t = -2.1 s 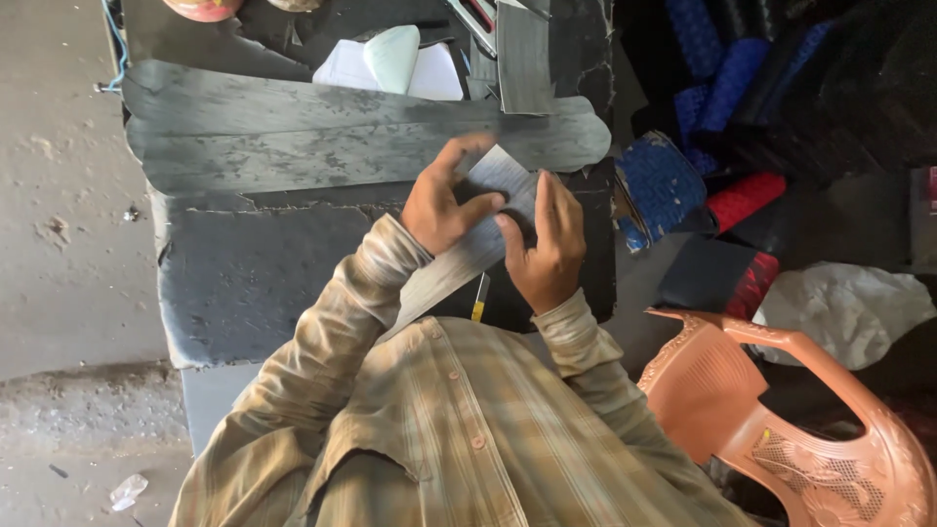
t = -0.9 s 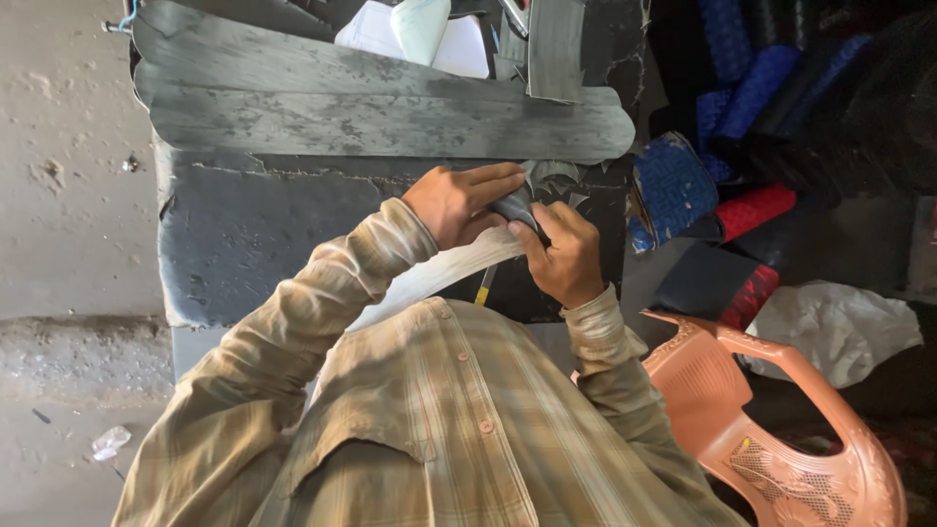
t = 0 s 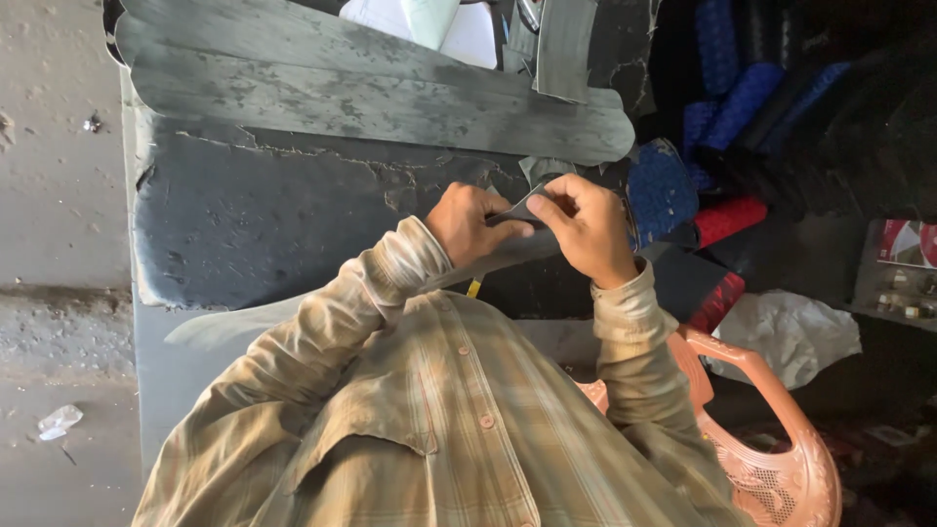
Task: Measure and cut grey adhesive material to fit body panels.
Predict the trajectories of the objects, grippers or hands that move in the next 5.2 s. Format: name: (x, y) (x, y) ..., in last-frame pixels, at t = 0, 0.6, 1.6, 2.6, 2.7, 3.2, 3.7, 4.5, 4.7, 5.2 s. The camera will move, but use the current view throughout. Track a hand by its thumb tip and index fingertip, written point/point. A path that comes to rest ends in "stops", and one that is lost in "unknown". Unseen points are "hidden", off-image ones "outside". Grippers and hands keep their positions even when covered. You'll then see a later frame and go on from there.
grey adhesive strip with rounded end: (490, 259) (498, 243) (415, 218) (380, 310) (374, 308) (371, 273) (385, 283) (392, 277) (398, 273) (406, 293)
yellow utility knife: (474, 287) (474, 287) (469, 279) (546, 330) (559, 316) (560, 264) (552, 313) (550, 303) (544, 291) (633, 251)
left hand: (527, 233)/(507, 223) (506, 218)/(495, 216) (482, 135)/(451, 125) (398, 240)/(357, 232) (393, 236)/(345, 231) (401, 186)/(351, 193) (397, 216)/(371, 206) (402, 212)/(367, 200) (405, 207)/(373, 198) (409, 249)/(341, 241)
right hand: (533, 197)/(544, 193) (538, 205)/(540, 223) (468, 271)/(481, 272) (527, 282)/(535, 298) (524, 284)/(541, 279) (538, 237)/(551, 229) (540, 254)/(541, 281) (535, 256)/(537, 271) (544, 229)/(559, 235) (626, 248)/(630, 239)

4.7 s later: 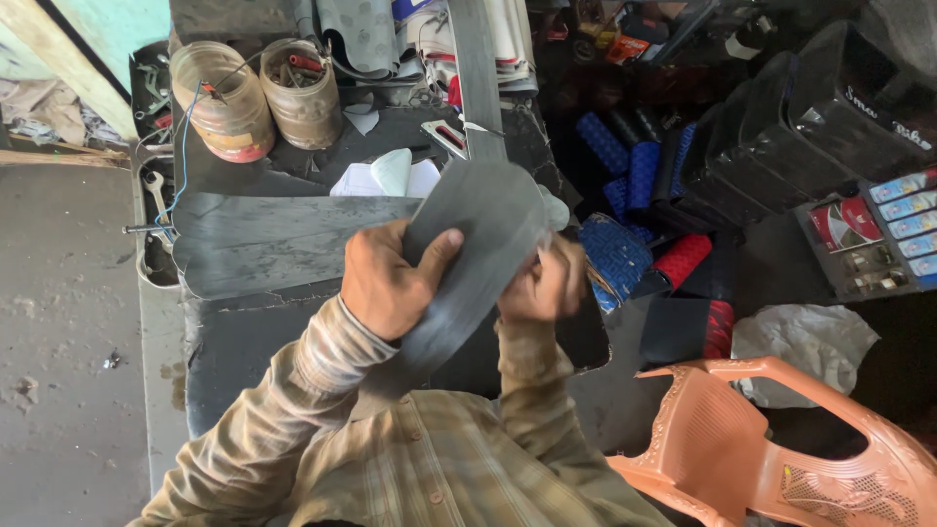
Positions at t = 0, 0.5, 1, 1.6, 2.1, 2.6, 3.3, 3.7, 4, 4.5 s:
grey adhesive strip with rounded end: (461, 285) (468, 306) (291, 347) (261, 334) (457, 292) (496, 281) (450, 279) (479, 266) (491, 277) (486, 281)
yellow utility knife: (548, 249) (593, 239) (508, 251) (511, 247) (614, 302) (509, 260) (619, 226) (614, 241) (519, 264) (492, 265)
left hand: (457, 236)/(433, 251) (462, 273)/(418, 288) (488, 289)/(455, 306) (491, 289)/(461, 309) (445, 284)/(405, 304) (486, 290)/(451, 313) (418, 300)/(390, 338) (455, 275)/(419, 302) (483, 296)/(467, 296) (492, 284)/(471, 297)
right hand: (534, 227)/(544, 231) (593, 246)/(593, 242) (535, 273)/(528, 246) (540, 269)/(534, 244) (605, 312)/(608, 309) (546, 277)/(534, 260) (619, 247)/(626, 246) (608, 252)/(614, 245) (535, 271)/(539, 261) (519, 276)/(516, 261)

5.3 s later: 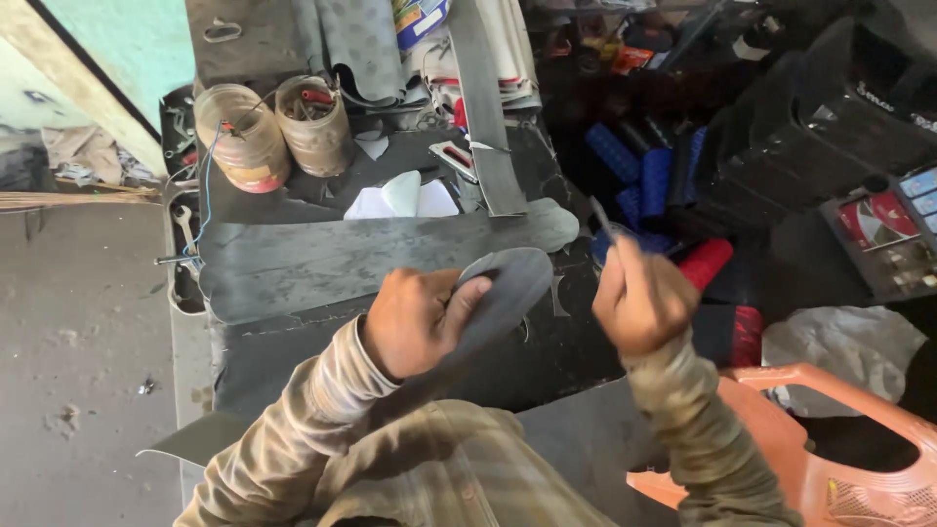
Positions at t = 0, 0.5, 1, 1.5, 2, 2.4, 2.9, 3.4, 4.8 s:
grey adhesive strip with rounded end: (486, 315) (492, 308) (487, 308) (457, 344) (467, 335) (461, 332) (480, 273) (478, 266) (459, 347)
yellow utility knife: (606, 228) (496, 272) (640, 237) (588, 279) (608, 280) (562, 238) (475, 243) (496, 232) (594, 237)
left hand: (483, 284)/(461, 303) (500, 298)/(475, 308) (480, 290)/(451, 309) (497, 281)/(452, 296) (513, 255)/(497, 271) (494, 264)/(478, 263) (471, 261)/(457, 266) (465, 263)/(449, 272) (473, 278)/(463, 294)
right hand: (614, 246)/(616, 235) (539, 295)/(523, 269) (647, 248)/(652, 260) (590, 301)/(576, 297) (610, 290)/(599, 279) (556, 249)/(565, 252) (505, 259)/(489, 243) (532, 254)/(514, 228) (601, 242)/(600, 233)

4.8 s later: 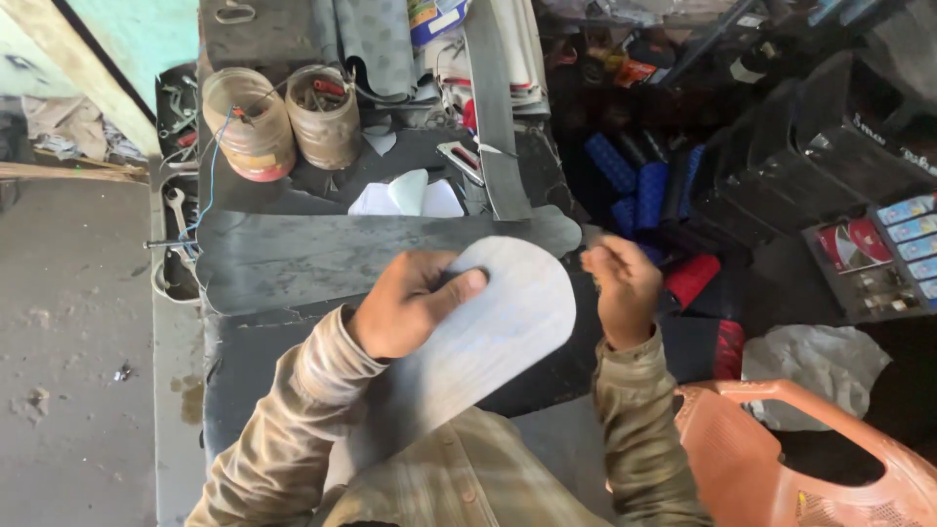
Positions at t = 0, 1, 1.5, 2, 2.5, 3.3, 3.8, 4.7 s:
grey adhesive strip with rounded end: (461, 348) (464, 447) (441, 423) (450, 412) (430, 347) (515, 402) (484, 351) (504, 367)
yellow utility knife: (591, 240) (526, 386) (523, 388) (515, 372) (503, 353) (589, 270) (568, 347) (567, 321)
left hand: (479, 278)/(466, 294) (486, 405)/(470, 404) (441, 382)/(413, 392) (446, 371)/(416, 388) (420, 282)/(391, 320) (524, 329)/(484, 353) (489, 288)/(444, 324) (515, 320)/(487, 307)
right hand: (598, 246)/(597, 236) (517, 382)/(524, 394) (532, 399)/(535, 399) (508, 368)/(511, 370) (514, 353)/(521, 352) (592, 277)/(602, 287) (558, 338)/(574, 344) (574, 312)/(567, 306)

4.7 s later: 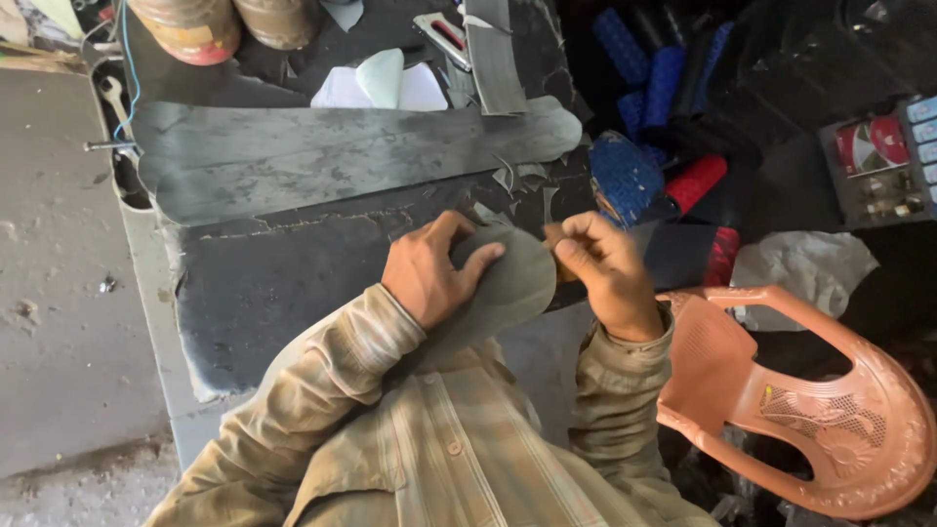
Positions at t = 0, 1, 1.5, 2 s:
grey adhesive strip with rounded end: (483, 300) (535, 270) (467, 317) hidden
yellow utility knife: (559, 249) (756, 98) (717, 282) (591, 309)
left hand: (499, 248)/(468, 231) (324, 337)/(354, 357) (323, 356)/(318, 354) unknown
right hand: (568, 239)/(561, 231) (723, 140)/(738, 107) (712, 245)/(708, 253) (581, 293)/(577, 295)

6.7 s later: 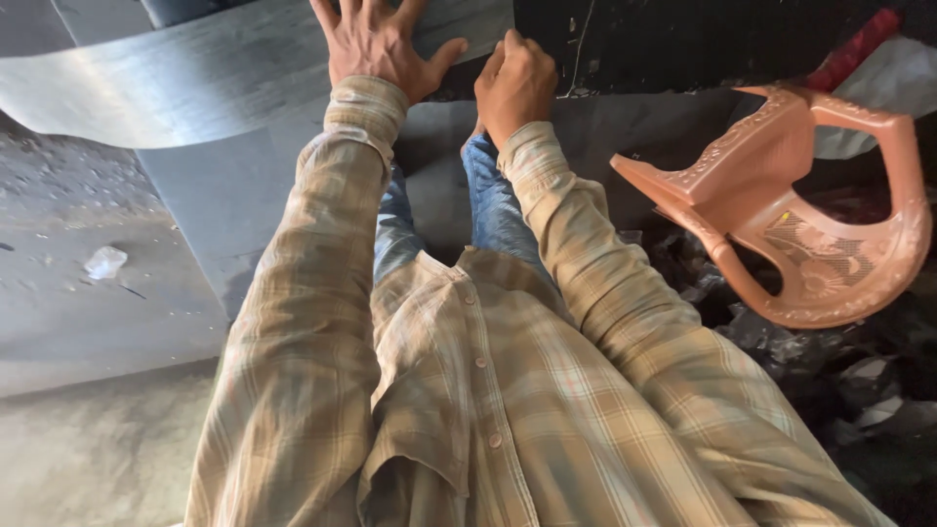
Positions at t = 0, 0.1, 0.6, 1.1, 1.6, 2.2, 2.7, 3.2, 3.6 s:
yellow utility knife: (511, 37) (509, 52) (519, 70) (525, 83) (553, 2) (506, 342) stops
grey adhesive strip with square end: (242, 76) (258, 68) (300, 57) (298, 71) (265, 91) (433, 256) (427, 337) (426, 291) (460, 271)
left hand: (459, 48)/outside (460, 52)/outside (480, 52)/outside (476, 72)/outside (463, 94)/outside (476, 231)/(462, 188) (462, 255)/(490, 217) (494, 141)/(515, 80) (550, 148)/outside
right hand: (500, 43)/(502, 51) (500, 52)/(501, 58) (500, 70)/(497, 89) (511, 87)/(500, 105) (541, 31)/(542, 35) (565, 208)/(570, 188) (521, 313)/(703, 296) (562, 284)/(870, 295) (584, 187)/(716, 114)

